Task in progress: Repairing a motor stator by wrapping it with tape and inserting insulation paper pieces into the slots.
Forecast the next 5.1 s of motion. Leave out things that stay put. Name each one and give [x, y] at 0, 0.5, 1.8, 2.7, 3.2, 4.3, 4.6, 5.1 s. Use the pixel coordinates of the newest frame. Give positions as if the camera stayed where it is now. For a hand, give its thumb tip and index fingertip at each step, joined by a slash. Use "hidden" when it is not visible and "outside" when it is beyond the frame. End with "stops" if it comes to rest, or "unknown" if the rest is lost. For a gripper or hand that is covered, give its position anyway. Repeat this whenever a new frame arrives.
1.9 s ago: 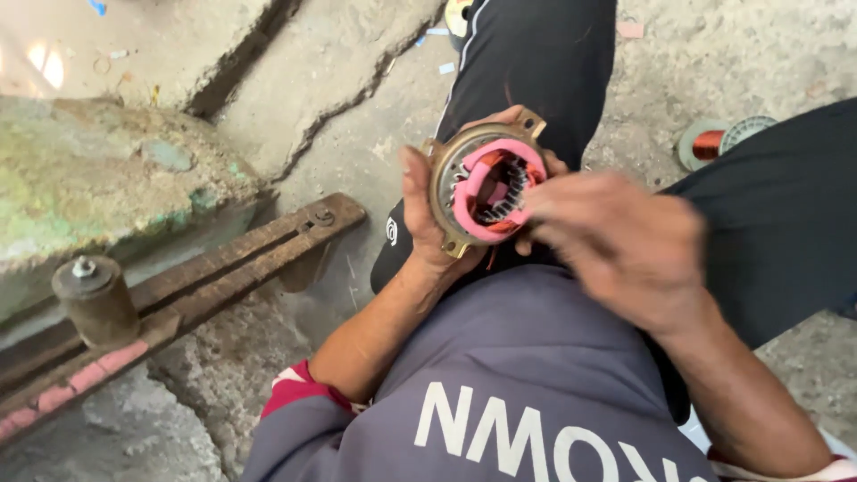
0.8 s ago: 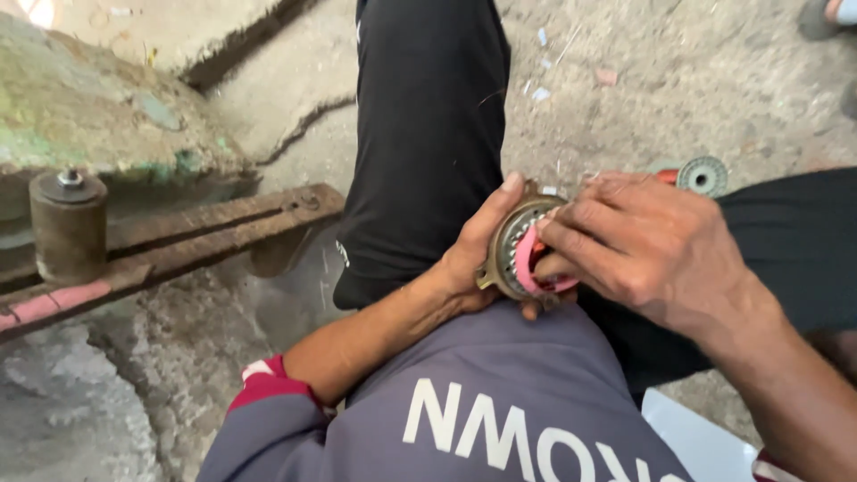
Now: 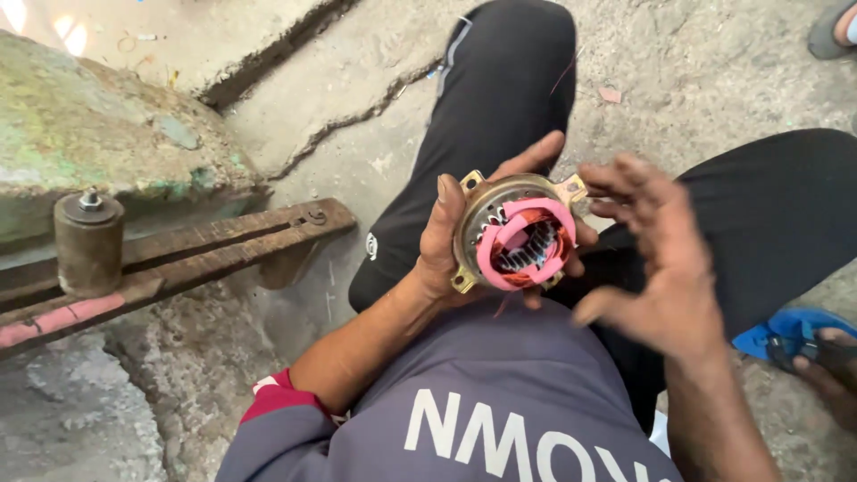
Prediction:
motor stator with copper coils and pink tape: [518, 236] [525, 219] [511, 182] [515, 180] [513, 177] [514, 185] [508, 185] [515, 169]
left hand: [429, 174]/[552, 146] [436, 183]/[535, 121] [447, 133]/[469, 117] [368, 196]/[389, 180] [203, 234]/[112, 193] [509, 126]/[505, 126] [491, 83]/[503, 84] [370, 85]/[384, 88]
right hand: [585, 285]/[643, 156] [490, 285]/[588, 144] [534, 238]/[588, 86] [527, 136]/[521, 117] [539, 105]/[532, 93] [567, 128]/[595, 98] [523, 158]/[533, 136] [667, 126]/[666, 134]

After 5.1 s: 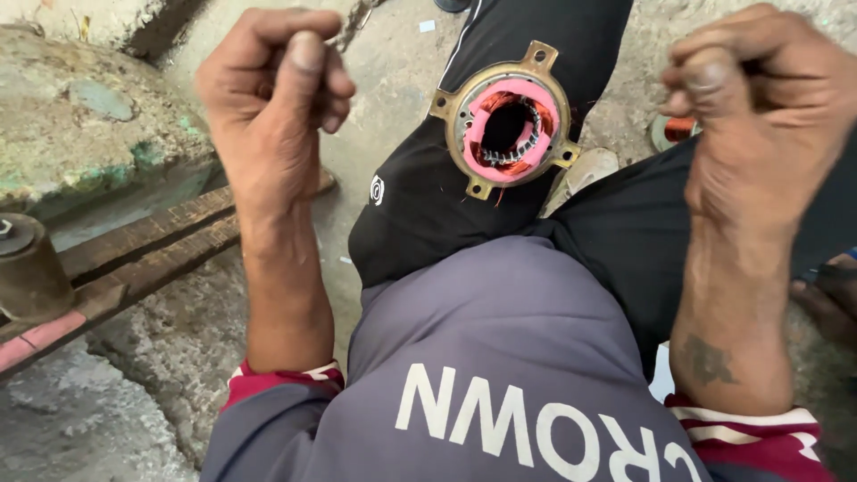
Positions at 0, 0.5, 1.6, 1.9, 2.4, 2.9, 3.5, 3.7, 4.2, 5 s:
left hand: [307, 33]/[327, 35] [208, 95]/[223, 88] [443, 231]/[447, 215] [348, 191]/[353, 172] [276, 248]/[284, 217] [477, 252]/[479, 223] [478, 233]/[477, 210] [486, 232]/[489, 208] [437, 252]/[440, 242] [353, 253]/[354, 247]

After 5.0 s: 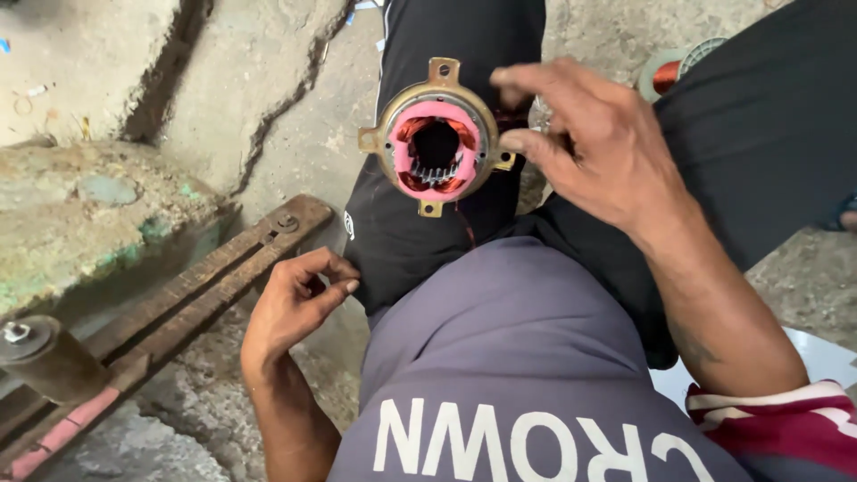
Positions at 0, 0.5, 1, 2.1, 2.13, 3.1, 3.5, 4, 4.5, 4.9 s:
motor stator with copper coils and pink tape: [437, 142] [437, 142] [437, 142] [437, 142] [437, 142] [437, 142] [421, 153] [410, 158] [387, 175] [347, 201]
left hand: [352, 289]/[352, 283] [343, 254]/[334, 232] [325, 223]/[305, 185] [376, 187]/[339, 115] [376, 186]/[341, 117] [281, 171]/[270, 154] [373, 218]/[335, 158] [356, 176]/[352, 133] [326, 218]/[331, 209] [345, 264]/[330, 249]
right hand: [510, 140]/[510, 87] [523, 115]/[533, 110] [531, 155]/[549, 91] [551, 105]/[560, 97] [558, 103]/[570, 96] unknown

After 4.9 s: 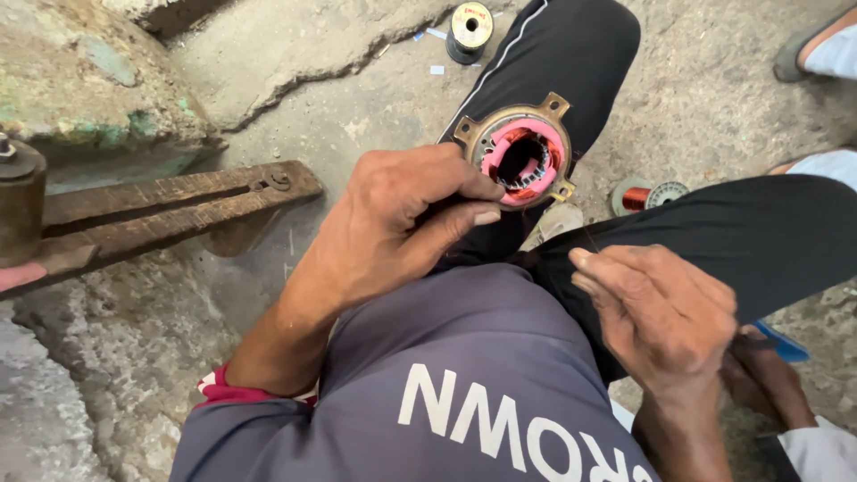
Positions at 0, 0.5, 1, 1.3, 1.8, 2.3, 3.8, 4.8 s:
motor stator with copper coils and pink tape: [520, 158] [551, 148] [534, 152] [536, 160] [530, 153] [593, 144] [550, 139] [547, 134]
left hand: [488, 211]/[489, 191] [489, 228]/[490, 204] [538, 258]/[547, 230] [494, 234]/[498, 149] [547, 219]/[547, 121] [563, 198]/[585, 175] [550, 186]/[557, 130] [525, 197]/[511, 124]
right hand: [574, 267]/[586, 249] [611, 193]/[660, 138] [490, 194]/[483, 137] [488, 187]/[505, 169] [527, 182]/[558, 176] [605, 253]/[641, 165] [596, 162]/[592, 148] [631, 183]/[635, 176]

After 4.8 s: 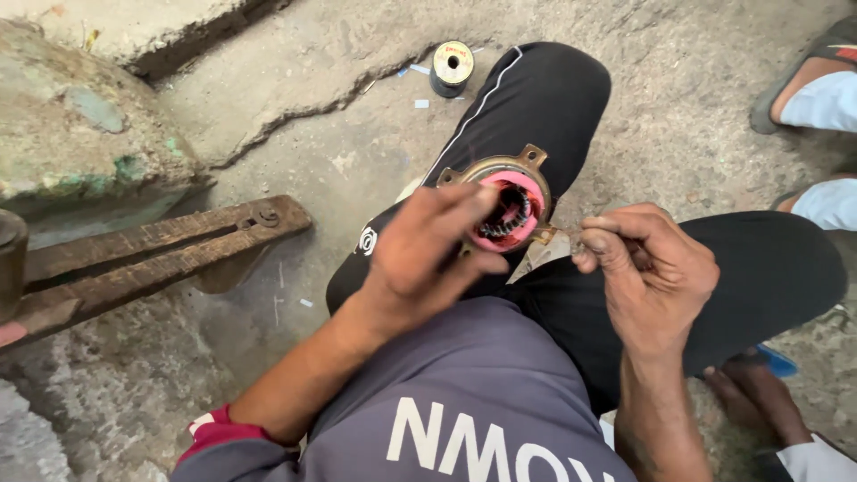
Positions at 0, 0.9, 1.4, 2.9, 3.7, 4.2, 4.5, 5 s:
motor stator with copper coils and pink tape: [499, 204] [492, 204] [484, 194] stops
left hand: [493, 246]/[473, 184] [489, 227]/[497, 210] [478, 229]/[483, 215] [485, 242]/[476, 221] [444, 241]/[431, 221] [446, 238]/[451, 229] [442, 228]/[439, 216] [437, 221]/[429, 206]
right hand: [590, 228]/[593, 222] [523, 212]/[532, 203] [508, 192]/[517, 183] [503, 233]/[495, 211] [475, 302]/[498, 245] [448, 299]/[466, 236] [444, 284]/[485, 208] [441, 280]/[481, 210]

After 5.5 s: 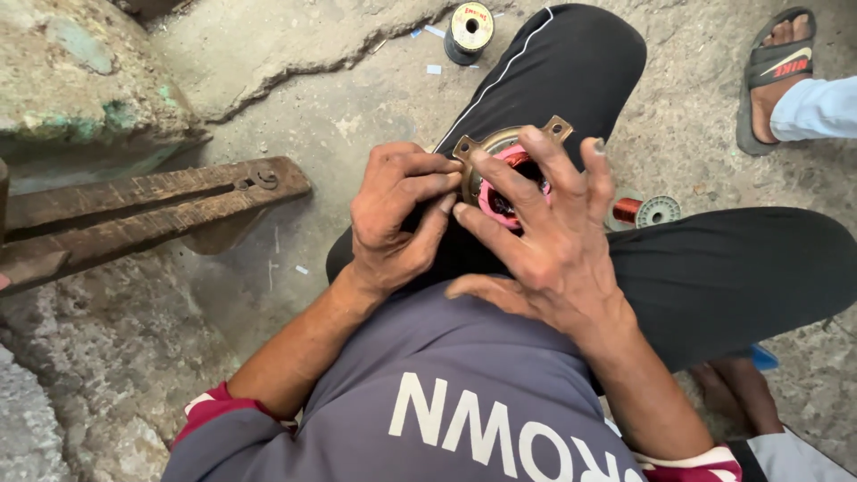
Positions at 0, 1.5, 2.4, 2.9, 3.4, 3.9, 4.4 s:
left hand: [451, 191]/[453, 176] [429, 167]/[447, 141] [405, 192]/[408, 175] [443, 245]/[445, 221] [468, 274]/[469, 239] [455, 263]/[454, 229] [474, 245]/[478, 208]
right hand: [443, 290]/[466, 206] [448, 281]/[484, 202] [490, 259]/[542, 193] [471, 266]/[513, 186] [482, 285]/[519, 210] [520, 274]/[566, 213] [599, 257]/[628, 190]

